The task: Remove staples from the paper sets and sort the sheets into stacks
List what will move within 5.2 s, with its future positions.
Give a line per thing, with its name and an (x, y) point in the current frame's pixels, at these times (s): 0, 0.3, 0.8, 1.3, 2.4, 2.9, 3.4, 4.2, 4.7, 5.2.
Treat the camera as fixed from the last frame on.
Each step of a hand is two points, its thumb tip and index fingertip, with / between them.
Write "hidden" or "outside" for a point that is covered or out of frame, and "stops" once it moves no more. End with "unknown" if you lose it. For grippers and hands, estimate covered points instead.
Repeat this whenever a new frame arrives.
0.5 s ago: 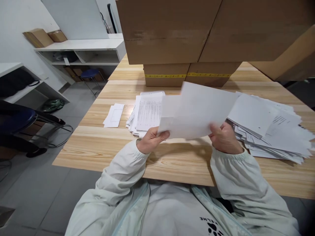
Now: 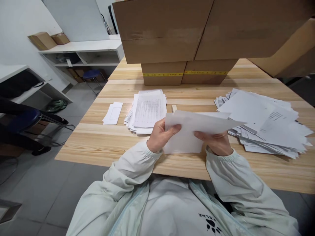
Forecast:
white paper set: (194, 130) (208, 127) (199, 134) (197, 150) (192, 152) (206, 134) (221, 115) (248, 112) stops
sheet with printed table: (149, 111) (149, 111) (149, 111) (149, 111) (149, 111) (149, 111) (149, 111) (149, 108) (151, 110) (136, 99)
left hand: (185, 125)/(182, 122) (203, 126)/(191, 121) (194, 121)/(192, 122) (182, 143)/(186, 138) (178, 135)/(181, 130) unknown
right hand: (193, 131)/(198, 122) (200, 130)/(208, 124) (210, 128)/(210, 129) (201, 132)/(200, 128) (166, 105)/(164, 101) (175, 106)/(174, 97) (229, 124)/(232, 125) (213, 107)/(213, 98) (170, 118)/(164, 117) (167, 124)/(162, 122)

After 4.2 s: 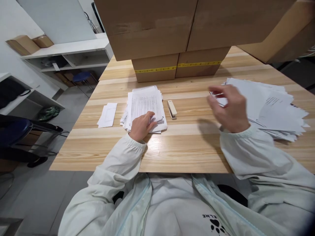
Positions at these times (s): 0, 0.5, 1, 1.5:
sheet with printed table: (145, 106) (146, 107) (130, 97) hidden
left hand: (155, 122)/(153, 116) (138, 113)/(135, 102) (116, 107)/(101, 98) unknown
right hand: (211, 98)/(210, 89) (167, 114)/(161, 114) (165, 121)/(159, 120) (164, 121)/(159, 121)

